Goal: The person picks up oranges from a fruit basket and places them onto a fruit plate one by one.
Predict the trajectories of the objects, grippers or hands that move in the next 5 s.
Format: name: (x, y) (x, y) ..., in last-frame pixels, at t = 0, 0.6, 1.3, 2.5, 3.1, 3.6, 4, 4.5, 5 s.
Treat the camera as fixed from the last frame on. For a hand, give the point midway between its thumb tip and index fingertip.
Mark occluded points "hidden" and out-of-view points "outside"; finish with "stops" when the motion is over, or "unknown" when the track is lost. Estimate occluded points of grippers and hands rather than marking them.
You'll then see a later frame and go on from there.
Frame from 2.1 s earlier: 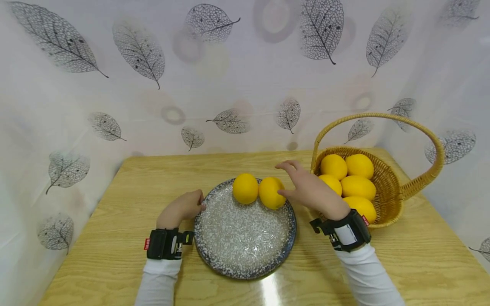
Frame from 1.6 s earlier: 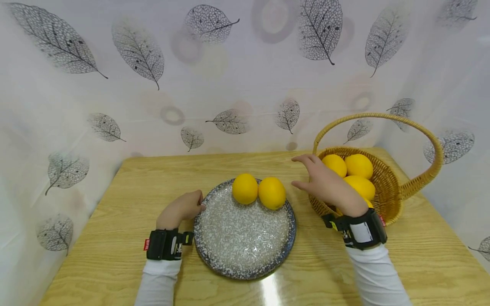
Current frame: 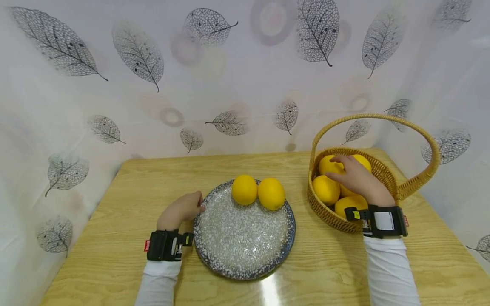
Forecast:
oval yellow-orange fruit: (354, 188) (354, 188) (356, 188) (356, 188) (357, 188) (357, 188) (356, 185) (358, 180) (355, 176)
right hand: (329, 168) (342, 174) (347, 180) (347, 183) (346, 183) (347, 183) (349, 180) (351, 172) (349, 169)

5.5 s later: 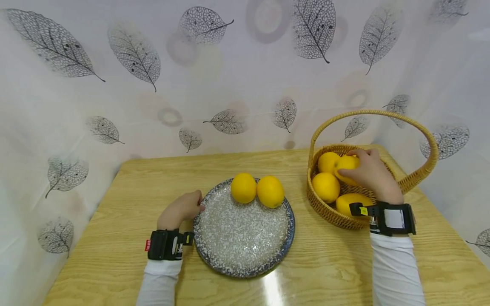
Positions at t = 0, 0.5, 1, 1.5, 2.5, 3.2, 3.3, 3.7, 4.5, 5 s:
oval yellow-orange fruit: (350, 170) (345, 169) (338, 166) (329, 164) (307, 171) (291, 179) (290, 180) (288, 182) (285, 196) (282, 209)
right hand: (344, 163) (339, 161) (334, 159) (324, 159) (300, 168) (286, 176) (284, 177) (282, 179) (279, 198) (275, 210)

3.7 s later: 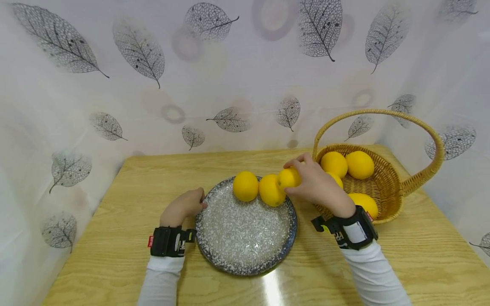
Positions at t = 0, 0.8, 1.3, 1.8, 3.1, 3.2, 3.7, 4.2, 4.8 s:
oval yellow-orange fruit: (291, 181) (288, 195) (284, 208) (281, 213) (280, 210) (280, 209) (280, 210) stops
right hand: (285, 178) (282, 196) (278, 209) (275, 212) (274, 206) stops

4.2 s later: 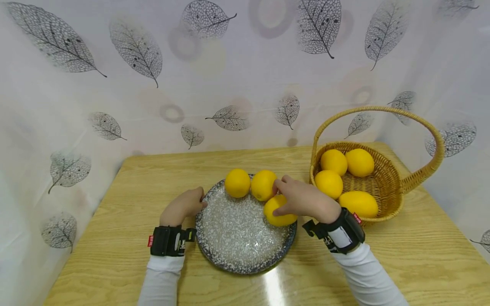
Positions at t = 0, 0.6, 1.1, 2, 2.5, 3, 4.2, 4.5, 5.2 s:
slightly oblong orange: (264, 185) (264, 185) (269, 188) (275, 192) stops
right hand: (274, 206) (273, 206) (273, 206) (293, 183) (303, 176) (316, 169) (344, 164) (350, 163) (355, 158)

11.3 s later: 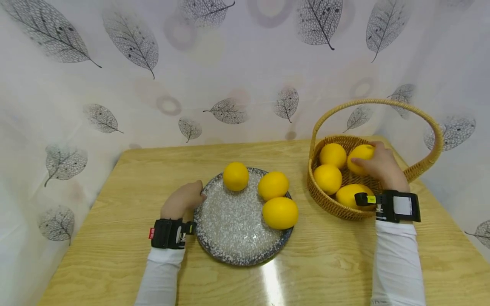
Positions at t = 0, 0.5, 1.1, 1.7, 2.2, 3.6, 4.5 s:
round orange: (361, 159) (360, 156) (355, 149) (348, 148) (337, 150) (309, 158) (287, 171)
right hand: (365, 149) (363, 146) (357, 138) (346, 137) (336, 140) (305, 150) (283, 166)

